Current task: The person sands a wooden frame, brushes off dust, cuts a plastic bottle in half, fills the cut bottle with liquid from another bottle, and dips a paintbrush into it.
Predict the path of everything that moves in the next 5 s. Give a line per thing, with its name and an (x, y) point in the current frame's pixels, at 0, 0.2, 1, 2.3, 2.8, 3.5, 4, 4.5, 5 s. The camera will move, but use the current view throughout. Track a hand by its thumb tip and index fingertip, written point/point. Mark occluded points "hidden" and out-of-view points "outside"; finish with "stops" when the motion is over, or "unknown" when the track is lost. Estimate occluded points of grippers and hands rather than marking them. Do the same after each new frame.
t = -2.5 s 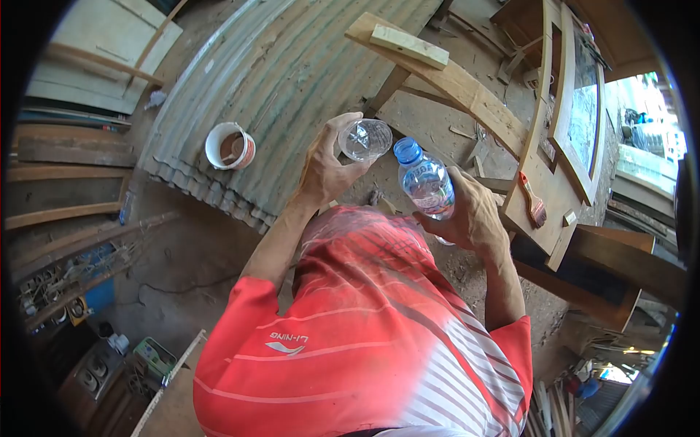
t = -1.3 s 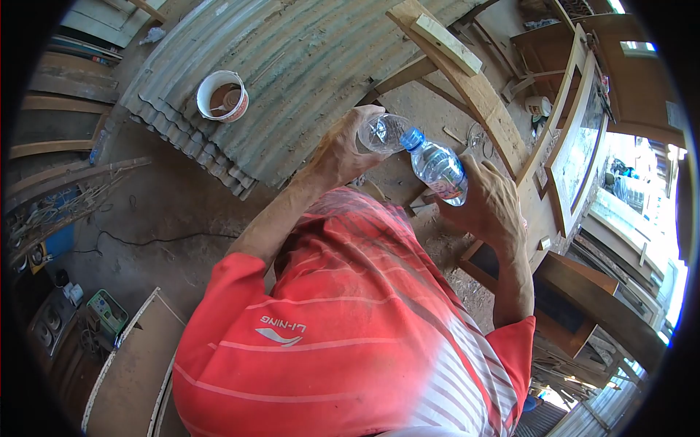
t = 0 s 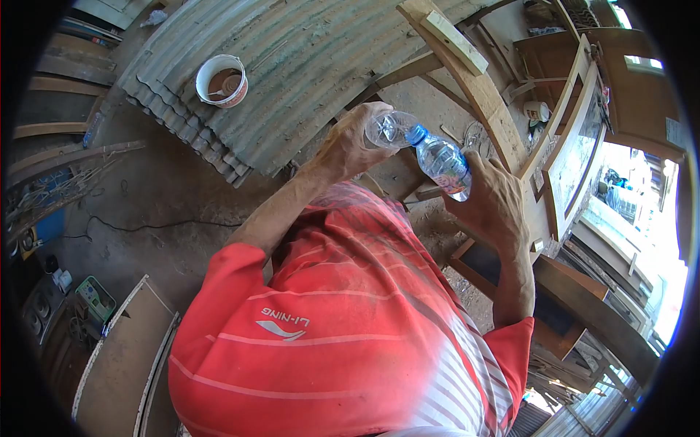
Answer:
clear cut-off plastic bottle cup: (388, 130) (389, 130) (393, 136) (401, 141) (401, 135) (408, 163) (425, 174) (423, 173) (419, 167)
clear plastic water bottle with blue neck: (443, 164) (444, 166) (444, 170) (449, 177) (442, 174) (408, 216) (395, 236) (399, 234) (397, 228)
blue bottle cap: hidden hidden hidden hidden hidden hidden (464, 245) (443, 258) (454, 260)
left hand: (394, 149)/(389, 107) (395, 151)/(389, 108) (398, 156)/(393, 114) (403, 161)/(401, 119) (406, 159)/(399, 111) (418, 190)/(419, 163) (433, 205)/(430, 184) (432, 201)/(429, 179) (428, 195)/(426, 163)
right hand: (454, 192)/(466, 164) (453, 193)/(466, 165) (451, 200)/(466, 171) (454, 205)/(470, 181) (427, 198)/(449, 164) (402, 237)/(432, 194) (451, 257)/(452, 233) (450, 265)/(448, 253) (436, 271)/(433, 258)

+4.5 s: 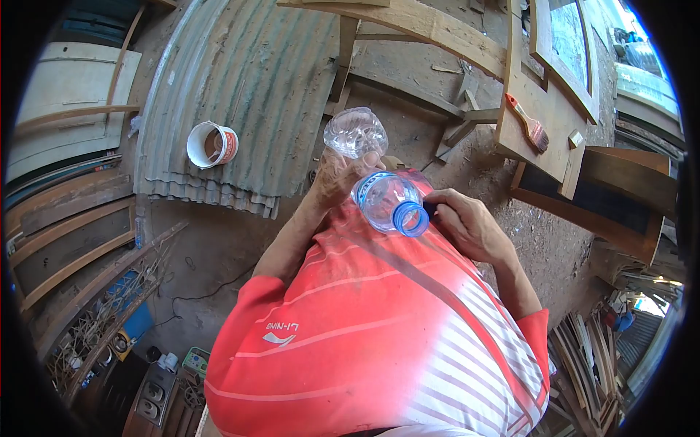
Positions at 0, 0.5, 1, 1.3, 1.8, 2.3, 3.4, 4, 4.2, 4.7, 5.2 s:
clear cut-off plastic bottle cup: (355, 134) (343, 133) (339, 131) (337, 128) (335, 126) (343, 127) (179, 239) (212, 169) (286, 105) (507, 86) (528, 99)
clear plastic water bottle with blue neck: (386, 200) (379, 195) (377, 189) (380, 183) (381, 182) (393, 183) (201, 145) stops
blue bottle cap: (431, 208) (419, 207) (399, 206) (398, 197) (403, 197) (418, 192) (193, 135) stops
paintbrush with orange-tipped handle: (529, 125) (529, 125) (529, 125) (529, 125) (529, 125) (529, 125) (529, 125) (529, 125) (518, 109) (593, 131) (587, 150)
left hand: (375, 157)/(372, 135) (362, 154)/(356, 124) (357, 152)/(349, 118) (355, 152)/(345, 119) (354, 150)/(343, 118) (363, 147)/(344, 117) (188, 231)/(176, 233) (226, 167)/(209, 160) (308, 111)/(283, 90) (507, 99)/(509, 68) (523, 111)/(531, 85)
right hand: (438, 213)/(432, 200) (422, 226)/(417, 212) (396, 241)/(385, 207) (392, 229)/(378, 196) (383, 224)/(374, 189) (400, 219)/(409, 186) (184, 149)/(182, 138) (394, 76)/(401, 67) (515, 104)/(520, 96) (603, 133)/(605, 124) (596, 153)/(600, 145)

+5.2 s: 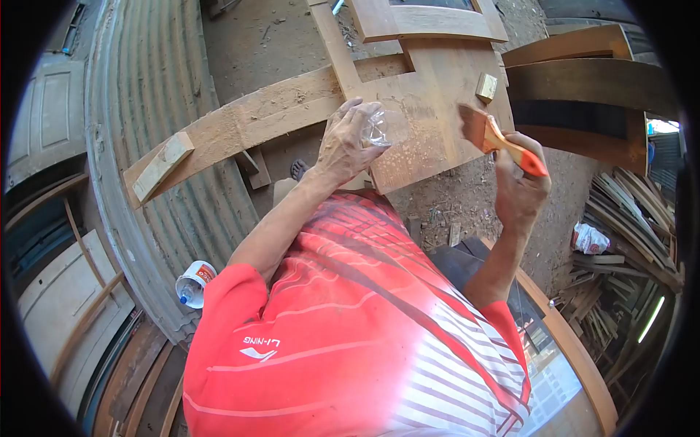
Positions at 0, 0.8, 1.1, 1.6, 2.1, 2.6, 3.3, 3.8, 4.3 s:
paintbrush with orange-tipped handle: (495, 139) (409, 129) (414, 147) (398, 142) (380, 141) (387, 129) (399, 113) (399, 110) (403, 107)
left hand: (385, 145)/(376, 107) (380, 143)/(374, 106) (376, 144)/(375, 107) (374, 144)/(375, 109) (377, 147)/(378, 111) (376, 145)/(375, 108) (397, 136)/(391, 103) stops
right hand: (507, 154)/(510, 138) (419, 144)/(414, 123) (427, 164)/(422, 147) (417, 169)/(403, 148) (398, 162)/(379, 138) (398, 133)/(395, 121) (405, 117)/(412, 111) (404, 115)/(410, 109) (399, 118)/(405, 109)

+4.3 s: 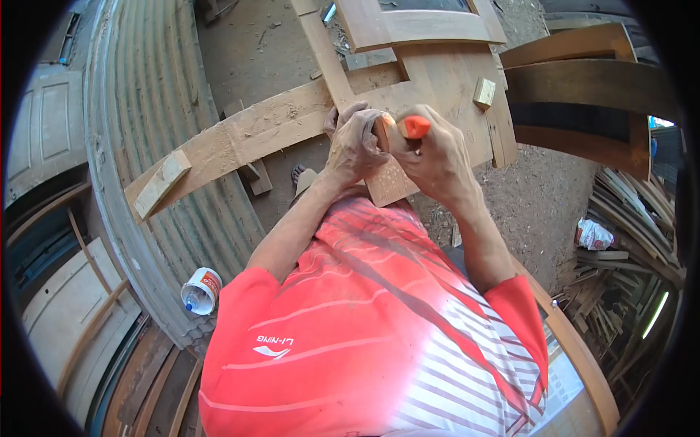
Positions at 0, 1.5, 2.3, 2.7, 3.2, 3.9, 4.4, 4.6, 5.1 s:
paintbrush with orange-tipped handle: (394, 127) (389, 134) (389, 152) (378, 133) (392, 148) (388, 148) (389, 128) (384, 129) (390, 139)
right hand: (389, 139)/(395, 128) (397, 146)/(394, 134) (398, 165)/(388, 151) (386, 142)/(384, 133) (401, 164)/(393, 147) (394, 153)/(395, 143) (393, 126)/(401, 127) (385, 130)/(394, 128) (395, 145)/(397, 135)

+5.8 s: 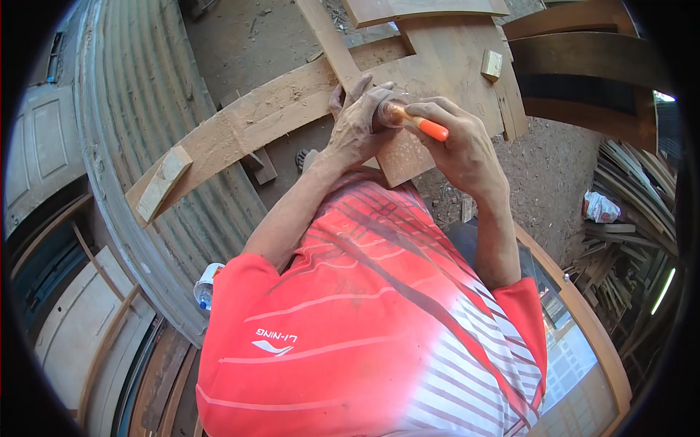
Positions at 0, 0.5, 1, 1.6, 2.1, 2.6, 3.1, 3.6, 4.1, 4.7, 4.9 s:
paintbrush with orange-tipped handle: (408, 117) (415, 127) (437, 115) (424, 123) (412, 106) (418, 111) (412, 118) (422, 135) (421, 135) (416, 118) (415, 113)
left hand: (396, 130)/(392, 95) (398, 131)/(397, 99) (397, 128)/(397, 94) (406, 132)/(404, 96) (407, 124)/(403, 95) (391, 109)/(393, 90) (410, 126)/(403, 98) (412, 122)/(407, 99) (408, 118)/(401, 95) (408, 120)/(401, 90) (403, 119)/(399, 88)
right hand: (414, 130)/(404, 112) (425, 148)/(415, 127) (440, 124)/(439, 111) (432, 131)/(432, 121) (414, 111)/(415, 102) (420, 117)/(418, 108) (419, 132)/(410, 118) (421, 148)/(416, 135) (415, 139)/(415, 125) (414, 123)/(420, 114) (411, 119)/(416, 111)

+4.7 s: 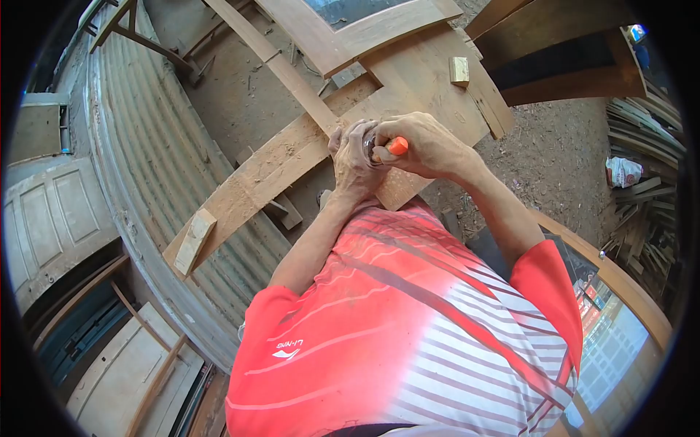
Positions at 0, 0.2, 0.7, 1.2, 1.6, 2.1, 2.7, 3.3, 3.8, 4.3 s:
paintbrush with orange-tipped handle: (384, 151) (382, 146) (386, 140) (382, 134) (381, 137) (380, 136) (394, 143) (434, 133) (435, 139) (432, 134)
left hand: (388, 150)/(373, 126) (385, 150)/(371, 125) (387, 153)/(371, 125) (386, 150)/(371, 125) (387, 151)/(371, 125) (387, 148)/(371, 126) (385, 154)/(372, 126) (378, 156)/(354, 123) (386, 150)/(387, 139) (392, 166)/(385, 153)
right hand: (383, 156)/(387, 146) (379, 153)/(384, 144) (385, 149)/(391, 134) (370, 142)/(380, 134) (370, 139)/(380, 130) (381, 144)/(386, 137) (397, 147)/(396, 139) (458, 116)/(453, 119) (460, 114)/(454, 125) (454, 112)/(453, 122)

